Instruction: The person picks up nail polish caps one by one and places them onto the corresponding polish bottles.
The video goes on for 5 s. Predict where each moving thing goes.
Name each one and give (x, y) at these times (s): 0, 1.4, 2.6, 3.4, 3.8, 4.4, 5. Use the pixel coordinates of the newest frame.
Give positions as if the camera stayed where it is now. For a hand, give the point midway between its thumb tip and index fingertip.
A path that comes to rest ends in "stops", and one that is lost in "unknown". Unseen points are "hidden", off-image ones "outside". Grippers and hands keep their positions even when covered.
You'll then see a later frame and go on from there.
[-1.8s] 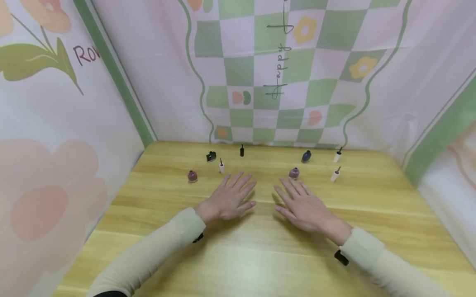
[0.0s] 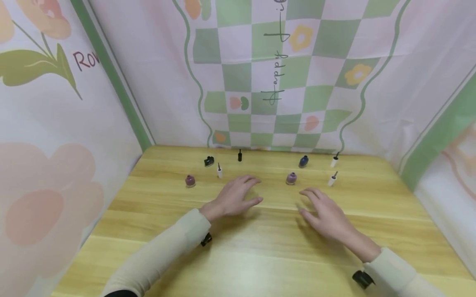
left hand: (271, 190) (276, 182) (288, 180) (295, 183) (297, 183) (299, 181) (301, 180)
right hand: (310, 200) (335, 195) (344, 183) (342, 182) stops

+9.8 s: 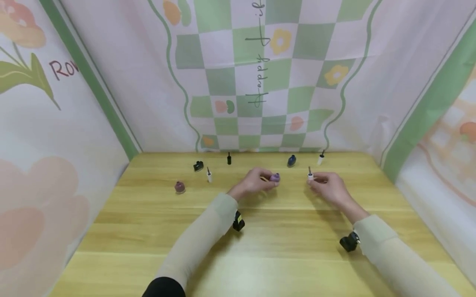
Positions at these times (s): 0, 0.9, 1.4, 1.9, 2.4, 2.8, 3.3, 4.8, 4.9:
purple nail polish bottle: (275, 178) (267, 178) (267, 178) (266, 179) (264, 179) stops
white nail polish brush cap: (310, 177) (306, 175) (306, 173) (302, 172) (299, 172) (298, 173) (296, 172) (288, 174) (288, 174)
left hand: (288, 183) (280, 182) (279, 183) (279, 183) (277, 183) stops
right hand: (320, 177) (313, 174) (314, 172) (311, 171) (309, 171) (309, 172) (307, 171) (299, 173) (299, 174)

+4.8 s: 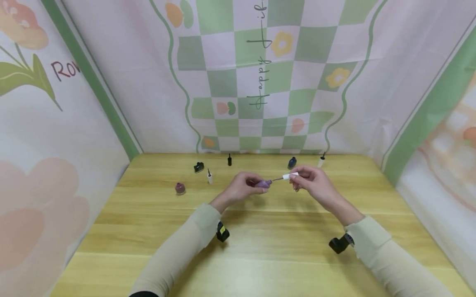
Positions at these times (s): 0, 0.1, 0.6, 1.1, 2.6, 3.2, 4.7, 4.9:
white nail polish brush cap: (289, 177) (288, 177) (287, 177) (285, 178) (282, 181) (281, 183) (276, 187) (275, 186)
right hand: (300, 176) (299, 176) (298, 176) (296, 178) (293, 180) (290, 182) stops

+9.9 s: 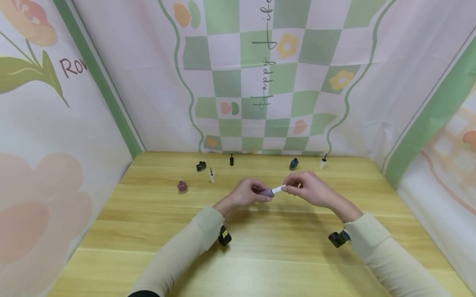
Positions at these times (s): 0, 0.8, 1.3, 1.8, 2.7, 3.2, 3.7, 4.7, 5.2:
purple nail polish bottle: (268, 193) (268, 194) (268, 194) (269, 195) (268, 195) (268, 195) (269, 195) (278, 195) (280, 195)
left hand: (282, 197) (282, 198) (283, 198) (283, 199) (282, 199) (282, 199) (283, 200) (290, 198) (292, 198)

